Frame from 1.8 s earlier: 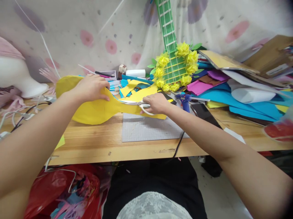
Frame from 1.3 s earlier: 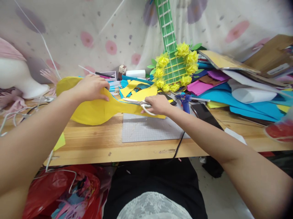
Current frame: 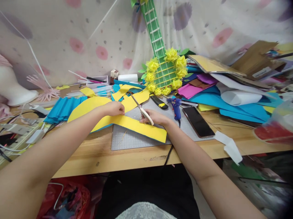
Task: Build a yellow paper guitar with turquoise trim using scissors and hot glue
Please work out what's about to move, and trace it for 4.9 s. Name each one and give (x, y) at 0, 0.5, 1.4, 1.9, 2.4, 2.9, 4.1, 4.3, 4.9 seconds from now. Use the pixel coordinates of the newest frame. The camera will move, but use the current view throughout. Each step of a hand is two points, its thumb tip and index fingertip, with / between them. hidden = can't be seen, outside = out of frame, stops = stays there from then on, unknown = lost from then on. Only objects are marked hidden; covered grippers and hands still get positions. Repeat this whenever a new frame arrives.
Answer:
yellow and turquoise paper guitar: (97, 106) (91, 110) (88, 112) (65, 124) (59, 105) (82, 105) (93, 115) (95, 115) (101, 122)
white-handled scissors: (141, 109) (141, 109) (150, 107) (147, 108) (148, 110) (152, 115) stops
left hand: (123, 114)/(122, 116) (123, 108)/(121, 106) (119, 123)/(128, 115) (111, 126)/(118, 122) (109, 114)/(117, 103) (114, 116)/(120, 102) (114, 120)/(114, 112) (116, 121)/(114, 113) (106, 112)/(105, 105)
right hand: (140, 124)/(143, 117) (140, 124)/(143, 118) (145, 117)/(149, 114) (148, 114)/(150, 112) (151, 114)/(153, 108) (139, 116)/(141, 114) (149, 111)/(145, 107) (149, 111)/(145, 107) (161, 120)/(161, 119)

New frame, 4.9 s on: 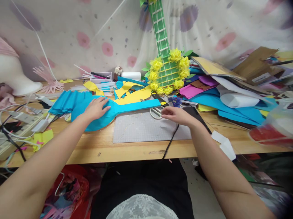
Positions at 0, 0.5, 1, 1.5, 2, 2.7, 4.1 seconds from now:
blue hot glue gun: (176, 102) (177, 103) (148, 100) (130, 114) (126, 117) (123, 119) (125, 117)
left hand: (110, 107)/(109, 100) (80, 107)/(78, 104) (83, 113)/(81, 108) (80, 115)/(80, 109) (77, 114)/(77, 109) (76, 113)/(77, 107) (75, 113)/(76, 107)
right hand: (162, 116)/(161, 116) (170, 108)/(175, 108) (145, 104)/(146, 108) (127, 119)/(129, 115) (122, 122)/(124, 117) (118, 124)/(122, 120) (121, 122)/(124, 118)

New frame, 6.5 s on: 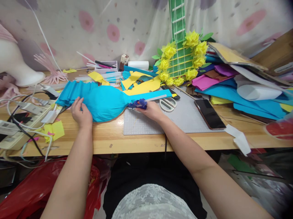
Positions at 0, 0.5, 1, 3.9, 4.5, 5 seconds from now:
blue hot glue gun: (139, 105) (144, 103) (139, 104) (156, 94) stops
small yellow paper scrap: (54, 131) (54, 131) (54, 131) (93, 96) (133, 94) (134, 93)
left hand: (83, 104)/(83, 98) (82, 104)/(83, 98) (82, 104)/(83, 98) (100, 93)/(101, 93) (132, 99)/(136, 91) (131, 99)/(136, 89)
right hand: (135, 109)/(138, 105) (139, 107)/(141, 103) (136, 109)/(139, 104) (154, 95)/(151, 102) (152, 96)/(150, 104) (152, 96)/(151, 103)

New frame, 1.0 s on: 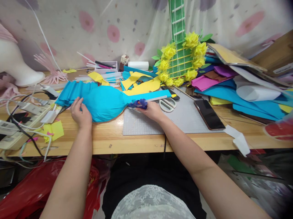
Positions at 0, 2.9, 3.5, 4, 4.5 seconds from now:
blue hot glue gun: (139, 105) (157, 94) stops
small yellow paper scrap: (54, 131) (93, 96) (132, 95) (134, 94) (130, 93)
left hand: (82, 104)/(83, 98) (100, 93)/(101, 93) (132, 99)/(136, 91) (131, 99)/(136, 89) (131, 96)/(127, 91)
right hand: (136, 109)/(139, 105) (154, 95)/(151, 102) (152, 97)/(150, 105) stops

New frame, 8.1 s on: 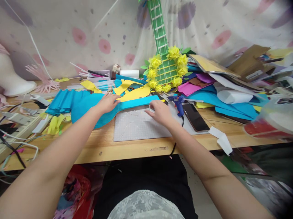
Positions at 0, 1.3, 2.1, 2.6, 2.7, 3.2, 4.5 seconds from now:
yellow and turquoise paper guitar: (98, 106) (94, 104) (96, 104) (95, 103) (93, 102) (97, 103) (95, 103)
left hand: (118, 101)/(121, 98) (115, 113)/(114, 103) (114, 114)/(114, 106) (109, 112)/(111, 101) (110, 113)/(110, 101) (111, 114)/(114, 108) (114, 115)/(114, 104)
right hand: (146, 110)/(150, 109) (116, 113)/(113, 100) (116, 114)/(114, 103) (114, 115)/(115, 104) stops

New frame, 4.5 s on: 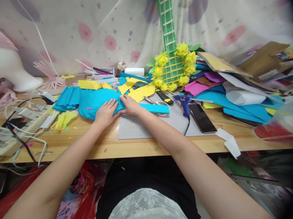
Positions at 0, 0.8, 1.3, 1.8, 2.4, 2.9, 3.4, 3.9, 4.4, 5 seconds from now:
yellow and turquoise paper guitar: (101, 100) (100, 101) (100, 100) (100, 100) (100, 100) (96, 93) (82, 67) (126, 112) stops
left hand: (119, 113)/(119, 102) (119, 113)/(119, 102) (119, 115)/(119, 103) (116, 110)/(114, 112) (115, 108)/(111, 101) (118, 92)/(122, 87) (54, 37)/(61, 35) (109, 92)/(116, 95) (118, 103)/(118, 107) (116, 104)/(120, 106)
right hand: (118, 113)/(119, 102) (121, 114)/(120, 105) (121, 114)/(119, 104) (121, 114)/(119, 103) (128, 116)/(126, 101) (128, 94)/(127, 78) (145, 92)/(147, 90) (145, 99)/(144, 102) (149, 98)/(148, 100) (124, 98)/(133, 87)

